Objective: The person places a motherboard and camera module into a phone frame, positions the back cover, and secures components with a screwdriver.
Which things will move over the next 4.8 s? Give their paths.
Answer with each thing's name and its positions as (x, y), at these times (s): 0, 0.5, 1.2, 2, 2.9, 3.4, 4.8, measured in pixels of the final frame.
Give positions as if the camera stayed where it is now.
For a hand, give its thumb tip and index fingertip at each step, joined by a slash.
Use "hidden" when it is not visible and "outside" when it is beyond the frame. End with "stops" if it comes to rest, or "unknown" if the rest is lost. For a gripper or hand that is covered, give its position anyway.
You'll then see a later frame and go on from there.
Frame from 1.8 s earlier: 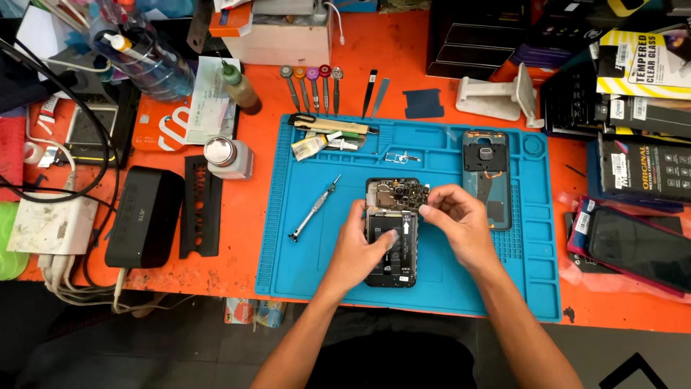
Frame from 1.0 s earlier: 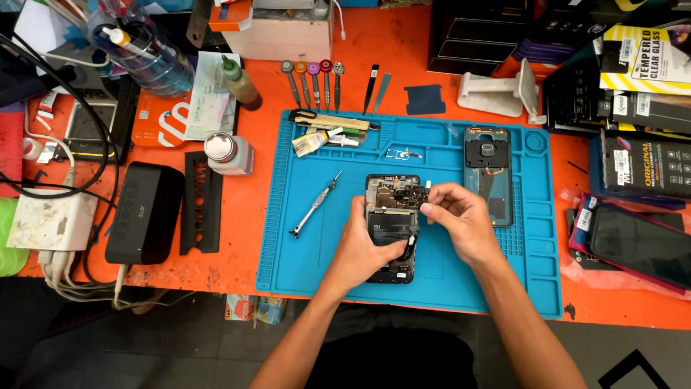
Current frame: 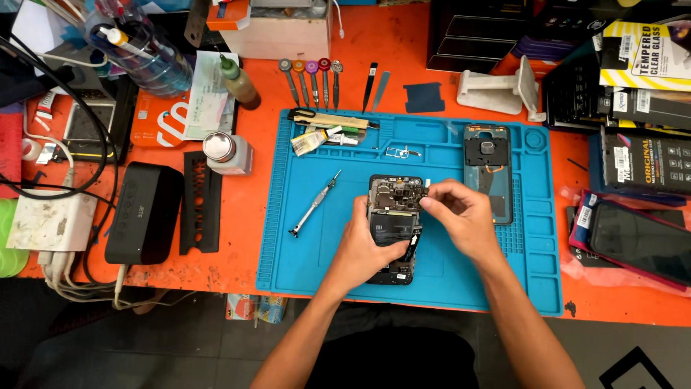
phone motherboard: (402, 196) (400, 196) (400, 196) (396, 198) (396, 204) stops
left hand: (408, 246)/(384, 203) (408, 248)/(382, 204) (410, 246)/(383, 202) (388, 206)/(381, 194) (373, 204)/(367, 231) (375, 200)/(389, 210) (382, 209)/(391, 201)
right hand: (422, 200)/(424, 197) (418, 198)/(422, 197) (420, 196)/(423, 198) (418, 202)/(426, 186) (421, 203)/(423, 183) (418, 202)/(416, 193) (414, 212)/(417, 181)

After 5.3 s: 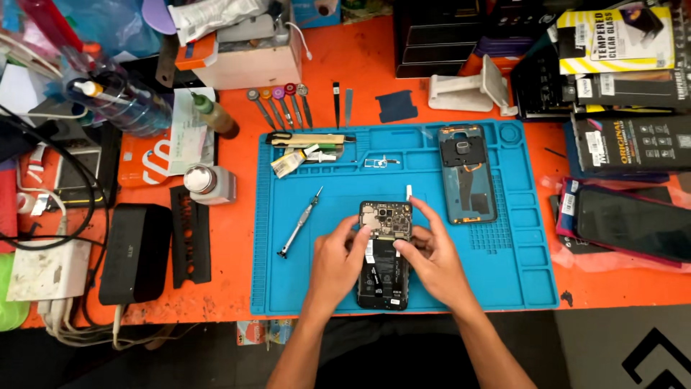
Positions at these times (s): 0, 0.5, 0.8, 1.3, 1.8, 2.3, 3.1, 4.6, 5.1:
silver precision screwdriver: (300, 221) (300, 221) (305, 221) (328, 220) (323, 230) stops
left hand: (366, 229)/(364, 219) (332, 228)/(331, 220) (307, 225)/(305, 216) (341, 232)/(338, 222) (370, 233)/(366, 207) (368, 244)/(369, 221) (371, 248)/(372, 222) (365, 248)/(370, 234) (362, 247)/(369, 234)
right hand: (393, 243)/(408, 197) (401, 243)/(413, 200) (396, 239)/(407, 198) (391, 241)/(404, 200) (394, 241)/(408, 193) (403, 242)/(405, 203) (382, 247)/(394, 202) (372, 245)/(391, 205) (375, 246)/(390, 205)

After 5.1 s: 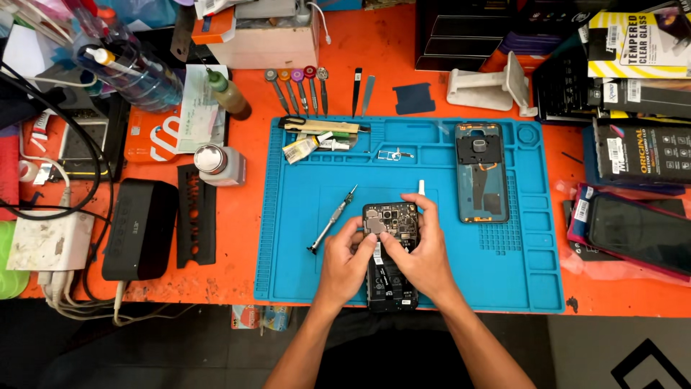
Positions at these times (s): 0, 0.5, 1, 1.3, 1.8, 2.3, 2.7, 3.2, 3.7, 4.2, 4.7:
left hand: (372, 237)/(379, 225) (372, 237)/(378, 227) (369, 240)/(377, 227) (372, 240)/(377, 229) (369, 237)/(376, 226) (372, 234)/(377, 223) (373, 236)/(377, 226) (372, 233)/(377, 224) (382, 228)/(378, 231) (383, 227)/(362, 244) (404, 257)/(379, 216)
right hand: (385, 238)/(403, 197) (384, 238)/(404, 197) (383, 239)/(402, 198) (384, 238)/(401, 200) (388, 237)/(396, 201) (390, 236)/(399, 192) (382, 242)/(400, 198) (382, 234)/(402, 194) (402, 234)/(403, 191) (395, 241)/(391, 213) (396, 231)/(396, 214)

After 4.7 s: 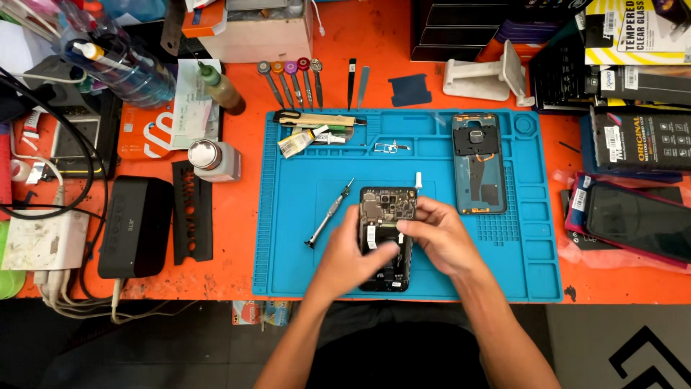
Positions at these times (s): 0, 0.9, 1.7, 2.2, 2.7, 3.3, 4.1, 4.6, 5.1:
phone motherboard: (388, 205) (392, 202) (387, 203) (386, 203) (385, 204) (385, 205) (392, 199) (383, 195) (375, 193)
left hand: (402, 249)/(376, 208) (407, 254)/(374, 195) (382, 220)/(383, 213) (377, 218)/(378, 217) (374, 218)/(370, 226) (374, 218)/(372, 221) (387, 244)/(372, 209) (378, 239)/(370, 206) (376, 233)/(358, 200)
right hand: (394, 223)/(393, 207) (398, 216)/(394, 204) (387, 221)/(390, 217) (381, 218)/(388, 215) (378, 218)/(388, 213) (382, 219)/(385, 206) (404, 214)/(400, 198) (411, 212)/(407, 190) (417, 190)/(415, 176)

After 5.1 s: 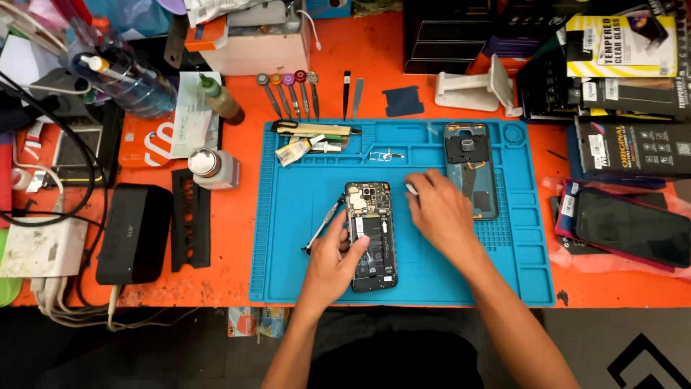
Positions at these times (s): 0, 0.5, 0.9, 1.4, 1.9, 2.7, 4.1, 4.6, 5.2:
opened black phone frame with battery: (370, 237) (373, 237) (375, 240) (377, 239) (378, 239) (383, 237) (375, 234) (374, 234) (389, 247)
phone motherboard: (368, 199) (370, 200) (373, 202) (376, 202) (377, 202) (386, 199) (373, 195) (372, 195) (386, 206)
small white cap: (411, 189) (425, 202) hidden hidden hidden hidden (411, 192) stops
black camera module cover: (468, 148) (468, 148) (468, 148) (468, 148) (468, 148) (468, 148) (468, 145) (476, 149) (402, 205)
left hand: (370, 237)/(353, 205) (365, 241)/(348, 212) (367, 244)/(350, 214) (371, 242)/(353, 212) (373, 242)/(355, 216) (375, 240)/(363, 212) (363, 235)/(354, 211) (365, 233)/(356, 208) (376, 247)/(369, 221)
right hand: (410, 196)/(407, 182) (431, 209)/(422, 207) (435, 211)/(425, 204) (434, 213)/(423, 202) (420, 171)/(418, 165) (395, 241)/(400, 207) (480, 162)/(475, 133) (492, 155)/(491, 134) (410, 227)/(414, 193)

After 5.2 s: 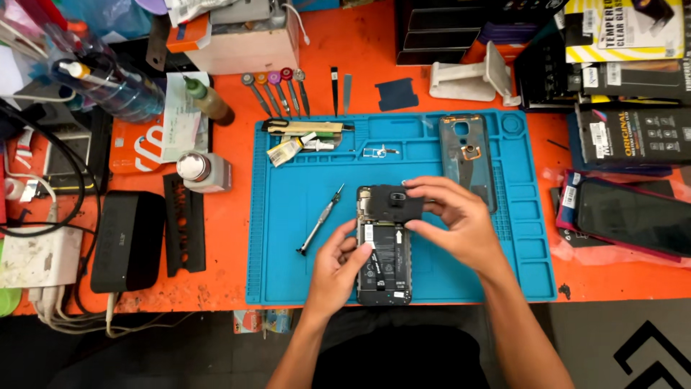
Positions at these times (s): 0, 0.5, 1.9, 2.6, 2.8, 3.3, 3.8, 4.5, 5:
opened black phone frame with battery: (384, 245) (382, 249) (388, 253) (389, 265) (390, 268) (392, 257) (396, 256) (392, 259) (431, 226)
black camera module cover: (395, 203) (385, 205) (382, 210) (387, 224) (386, 226) (384, 214) (388, 213) (383, 221) (438, 182)
left hand: (371, 246)/(364, 219) (372, 249)/(365, 220) (364, 221)/(360, 219) (371, 217)/(370, 225) (371, 214)/(373, 229) (369, 208)/(371, 220) (384, 226)/(386, 215) (371, 210)/(377, 228) (328, 204)/(330, 202)
right hand: (404, 225)/(407, 191) (399, 218)/(393, 191) (407, 212)/(396, 209) (403, 209)/(397, 219) (401, 208)/(396, 224) (402, 214)/(392, 223) (399, 220)/(391, 222) (392, 228)/(381, 232) (448, 190)/(442, 194)

